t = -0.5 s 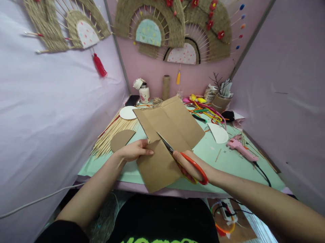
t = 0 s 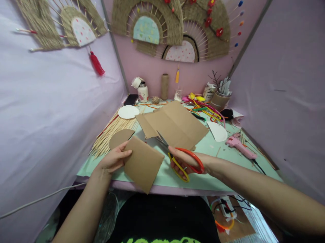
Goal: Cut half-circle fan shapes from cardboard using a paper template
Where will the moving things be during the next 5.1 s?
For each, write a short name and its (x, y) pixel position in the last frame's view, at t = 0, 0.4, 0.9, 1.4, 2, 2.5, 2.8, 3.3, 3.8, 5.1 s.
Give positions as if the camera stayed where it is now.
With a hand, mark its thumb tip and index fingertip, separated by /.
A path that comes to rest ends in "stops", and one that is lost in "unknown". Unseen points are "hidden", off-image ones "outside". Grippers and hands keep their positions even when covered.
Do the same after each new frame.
red and yellow handled scissors: (176, 155) (180, 178) (194, 135) (182, 130) (187, 133) stops
small square cardboard piece: (143, 164) (146, 145) (152, 142) (165, 145) (163, 152) (165, 146) (163, 138) (158, 133) (158, 132) (161, 133)
brown half-circle template: (120, 138) (120, 138) (120, 138) (120, 138) (116, 143) (122, 111) (165, 121) (159, 126) stops
left hand: (134, 150)/(138, 142) (138, 136)/(139, 129) (143, 137)/(142, 130) (158, 137)/(156, 133) (160, 140)/(157, 136) (158, 140)/(158, 135) (153, 131)/(152, 126) (150, 128)/(148, 122) (149, 126)/(146, 121) (150, 127)/(148, 123)
right hand: (168, 144)/(173, 166) (173, 169)/(184, 193) (191, 138)/(197, 139) (184, 129)/(184, 123) (129, 142)/(123, 130) (141, 113)/(143, 111) (180, 123)/(183, 122) (170, 129)/(173, 130) (171, 127)/(177, 122) (172, 128)/(172, 126)

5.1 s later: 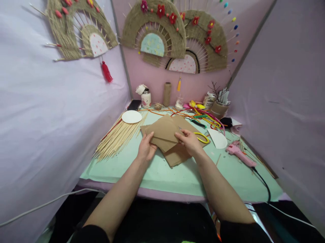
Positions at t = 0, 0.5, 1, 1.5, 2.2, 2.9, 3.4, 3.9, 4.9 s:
small square cardboard piece: (165, 138) (167, 135) (169, 137) (168, 138) (169, 137) (170, 140) (173, 146) (173, 150) (172, 151)
brown half-circle template: (165, 130) (164, 130) (165, 131) (166, 132) (167, 131) (167, 135) (171, 138) (172, 143) (171, 145)
left hand: (155, 132)/(153, 128) (156, 133)/(153, 128) (157, 134)/(154, 129) (158, 134)/(154, 129) (159, 135)/(155, 129) (160, 137)/(155, 134) (165, 140)/(161, 135) (165, 145)/(165, 138) (172, 150)/(175, 146)
right hand: (175, 134)/(175, 132) (177, 132)/(178, 130) (177, 133)/(177, 130) (177, 132)/(178, 132) (179, 131)/(178, 131) (178, 134)/(181, 135) (180, 138)/(184, 143) (181, 142)/(187, 143) (186, 129)/(184, 128)

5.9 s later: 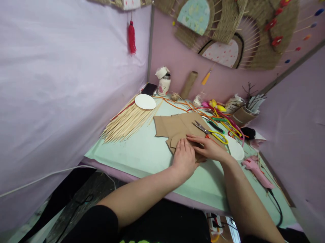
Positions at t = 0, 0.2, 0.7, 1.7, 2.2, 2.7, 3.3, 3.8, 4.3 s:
left hand: (199, 162)/(189, 142) (198, 162)/(189, 142) (197, 160)/(189, 143) (198, 165)/(188, 143) (197, 163)/(189, 144) (185, 140)/(188, 136) (198, 158)/(191, 143) (200, 160)/(192, 142) (200, 165)/(192, 143)
right hand: (192, 147)/(185, 139) (193, 150)/(185, 138) (192, 149)/(184, 137) (205, 136)/(198, 130) (198, 149)/(192, 141) (198, 149)/(192, 142) (197, 148)/(191, 142) (197, 149)/(191, 141) (219, 136)/(216, 135)

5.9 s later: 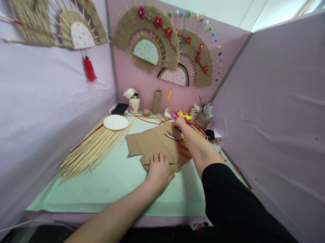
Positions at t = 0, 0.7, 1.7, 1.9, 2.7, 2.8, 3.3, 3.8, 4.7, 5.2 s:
red and clear pen: hidden (175, 139) (180, 136) (171, 137) (140, 150) (139, 150) (138, 153) (138, 152) (143, 144) (148, 142)
left hand: (173, 174)/(165, 155) (173, 173)/(165, 156) (177, 175)/(166, 156) stops
right hand: (172, 122)/(174, 120) (172, 136)/(173, 134) (179, 133)/(175, 136) (167, 135)/(166, 139) (138, 157)/(140, 157) (138, 158)/(140, 158) (138, 159)/(140, 160) (138, 159)/(139, 160) (141, 149)/(143, 149) (144, 146)/(147, 146)

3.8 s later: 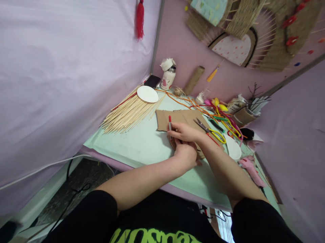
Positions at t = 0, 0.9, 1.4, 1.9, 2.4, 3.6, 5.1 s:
red and clear pen: (170, 126) (177, 120) (181, 120) (185, 119) (190, 119) (199, 123) (216, 141)
right hand: (169, 133)/(170, 135) (173, 125)/(175, 126) (177, 123)/(178, 124) (181, 122)/(181, 123) (186, 122)/(185, 124) (194, 124)/(192, 127) (210, 140)/(207, 142)

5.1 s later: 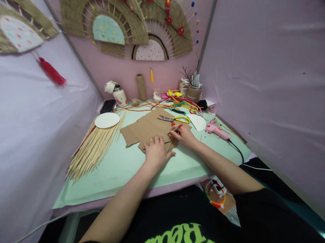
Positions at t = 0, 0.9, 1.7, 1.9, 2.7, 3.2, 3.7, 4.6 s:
red and clear pen: (175, 129) (180, 136) (186, 133) (174, 143) (174, 145) (165, 140) (153, 146) (153, 145)
left hand: (174, 151)/(162, 137) (174, 151)/(163, 137) (175, 152)/(162, 137) (174, 151)/(162, 137) (150, 141)/(158, 139) (151, 142)/(157, 141) stops
right hand: (171, 131)/(171, 133) (174, 137)/(174, 140) (181, 131)/(176, 127) (172, 141)/(167, 139) (173, 144)/(167, 142) (158, 141)/(153, 142) (147, 148)/(149, 150) (147, 148)/(149, 149)

